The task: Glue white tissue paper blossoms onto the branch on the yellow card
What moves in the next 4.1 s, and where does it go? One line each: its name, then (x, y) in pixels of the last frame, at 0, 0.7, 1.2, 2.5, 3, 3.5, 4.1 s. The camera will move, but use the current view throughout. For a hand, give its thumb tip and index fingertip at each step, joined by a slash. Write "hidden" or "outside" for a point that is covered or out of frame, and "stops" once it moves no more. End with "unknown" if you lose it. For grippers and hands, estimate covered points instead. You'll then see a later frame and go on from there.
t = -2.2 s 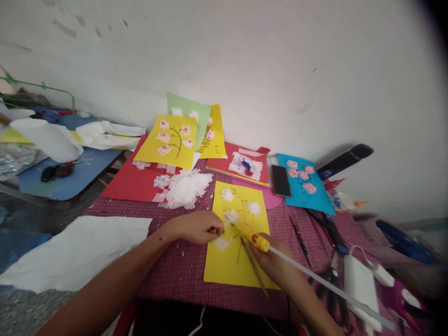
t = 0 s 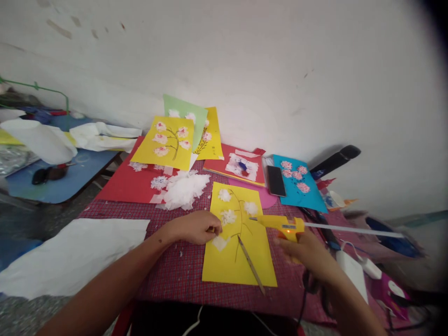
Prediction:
yellow hot glue gun: (287, 227) (281, 234) stops
plain wooden pencil: (251, 263) (251, 263) (260, 259) (252, 241) (259, 238) (263, 251) (257, 259)
small white tissue paper piece: hidden hidden (222, 224) (223, 225) (229, 232) (230, 236) (225, 245)
left hand: (213, 234)/(220, 239) (212, 233)/(218, 237) (222, 223)/(220, 224) (222, 227)/(229, 223) (226, 230)/(229, 230) (228, 234)/(229, 233) (228, 247)/(229, 248)
right hand: (273, 239)/(276, 248) (284, 241)/(288, 245) (262, 263)/(260, 263) (246, 241)/(239, 236) (254, 236)/(246, 234) (252, 248)/(246, 247) (248, 258)/(244, 255)

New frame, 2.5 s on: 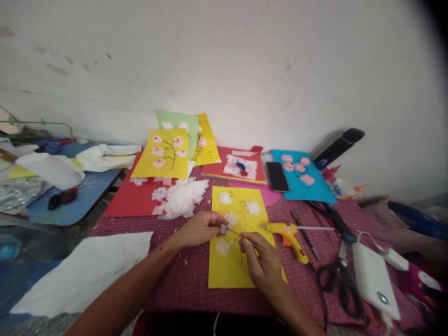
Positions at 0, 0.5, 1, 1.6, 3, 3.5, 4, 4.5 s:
plain wooden pencil: (252, 243) (260, 240) (264, 253) (259, 261) (255, 240) (254, 241) (254, 237) (255, 237)
small white tissue paper piece: (224, 229) (231, 235) (231, 240) (227, 249) (230, 224) stops
left hand: (223, 231)/(230, 227) (227, 234)/(231, 233) (228, 238)/(230, 237) (230, 251)/(232, 252) (223, 230)/(230, 228) (224, 230)/(229, 229) (224, 230)/(228, 230) (226, 231)/(229, 233)
right hand: (246, 243)/(239, 239) (255, 238)/(247, 236) (253, 251)/(246, 250) (250, 261)/(245, 259) (245, 236)/(244, 236) (242, 236)/(241, 236) (243, 233)/(242, 233) (244, 233)/(241, 233)

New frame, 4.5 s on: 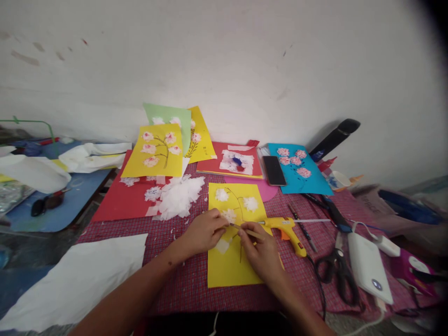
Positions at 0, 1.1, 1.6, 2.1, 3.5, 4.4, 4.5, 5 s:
plain wooden pencil: (253, 234) (254, 235) (251, 234) (253, 234) (263, 244) (252, 238) stops
left hand: (224, 229)/(227, 231) (224, 229)/(222, 230) (227, 226)/(224, 228) (226, 229)/(224, 231) (218, 220)/(215, 225) (220, 225)/(217, 229) stops
right hand: (242, 231)/(240, 230) (244, 232)/(242, 231) (243, 232)/(240, 231) (243, 230)/(240, 230) (258, 245)/(255, 243) (244, 235)/(241, 233) stops

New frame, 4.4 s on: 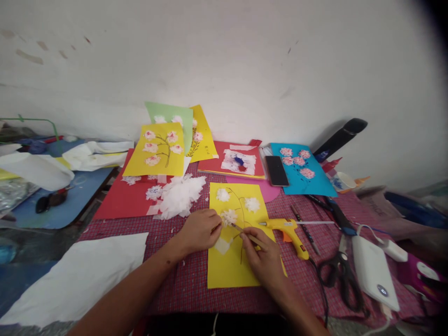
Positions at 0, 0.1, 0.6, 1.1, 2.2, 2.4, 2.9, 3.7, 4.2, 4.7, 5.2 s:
yellow hot glue gun: (288, 228) (288, 228) (288, 228) (288, 228) (288, 228) (288, 228) (288, 228) (287, 228) (287, 226) (311, 219) (283, 211)
plain wooden pencil: (253, 239) (253, 239) (254, 241) (268, 250) (261, 267) (263, 268) (259, 262) stops
left hand: (221, 226)/(217, 230) (221, 226)/(218, 230) (222, 227)/(220, 229) (207, 216)/(212, 219) (215, 228)/(218, 229) (213, 229)/(221, 224) (212, 231)/(216, 230) (214, 230)/(219, 228) (215, 228)/(217, 227) (212, 228)/(217, 225) (216, 231)/(220, 225)
right hand: (245, 237)/(242, 234) (244, 236)/(241, 235) (246, 239)/(244, 237) (264, 253)/(261, 252) (262, 271)/(253, 261) (268, 273)/(257, 263) (269, 276)/(252, 267) (292, 247)/(291, 237) (295, 241)/(292, 237) (302, 234)/(308, 240) (276, 225)/(278, 232)

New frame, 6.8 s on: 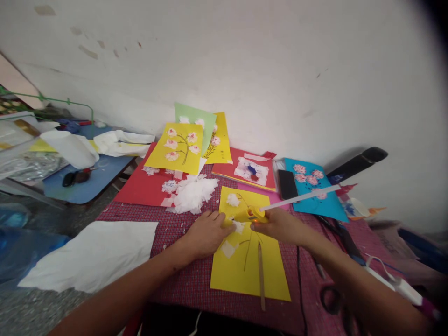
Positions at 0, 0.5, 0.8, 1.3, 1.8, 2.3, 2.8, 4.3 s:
yellow hot glue gun: (251, 214) (244, 215) (244, 215) (244, 216) (245, 219) (242, 223) (257, 217) (325, 261)
left hand: (227, 235)/(233, 229) (227, 236)/(233, 229) (226, 236)/(233, 230) (227, 237)/(234, 231) (226, 237)/(235, 231) (226, 238)/(235, 231) (226, 237)/(234, 232) (225, 247)/(223, 246)
right hand: (255, 225)/(258, 230) (248, 223)/(255, 225) (248, 223)/(257, 225) (248, 224)/(258, 224) (251, 227)/(259, 227) (251, 229)/(255, 228) (258, 227)/(262, 227) (266, 284)/(257, 262)

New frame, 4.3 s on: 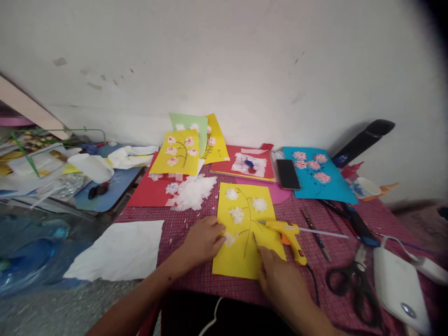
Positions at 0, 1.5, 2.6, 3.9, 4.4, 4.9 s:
plain wooden pencil: (260, 257) (260, 250) (224, 196) (225, 199) (226, 197) (228, 196)
left hand: (223, 237)/(223, 236) (230, 241)/(231, 236) (226, 211)/(226, 211) (226, 218)/(227, 211) (227, 212)/(228, 210) unknown
right hand: (266, 269)/(257, 250) (257, 251)/(248, 248) (221, 201)/(227, 205) (223, 202)/(228, 205) (224, 200)/(229, 203) (225, 198)/(231, 204)

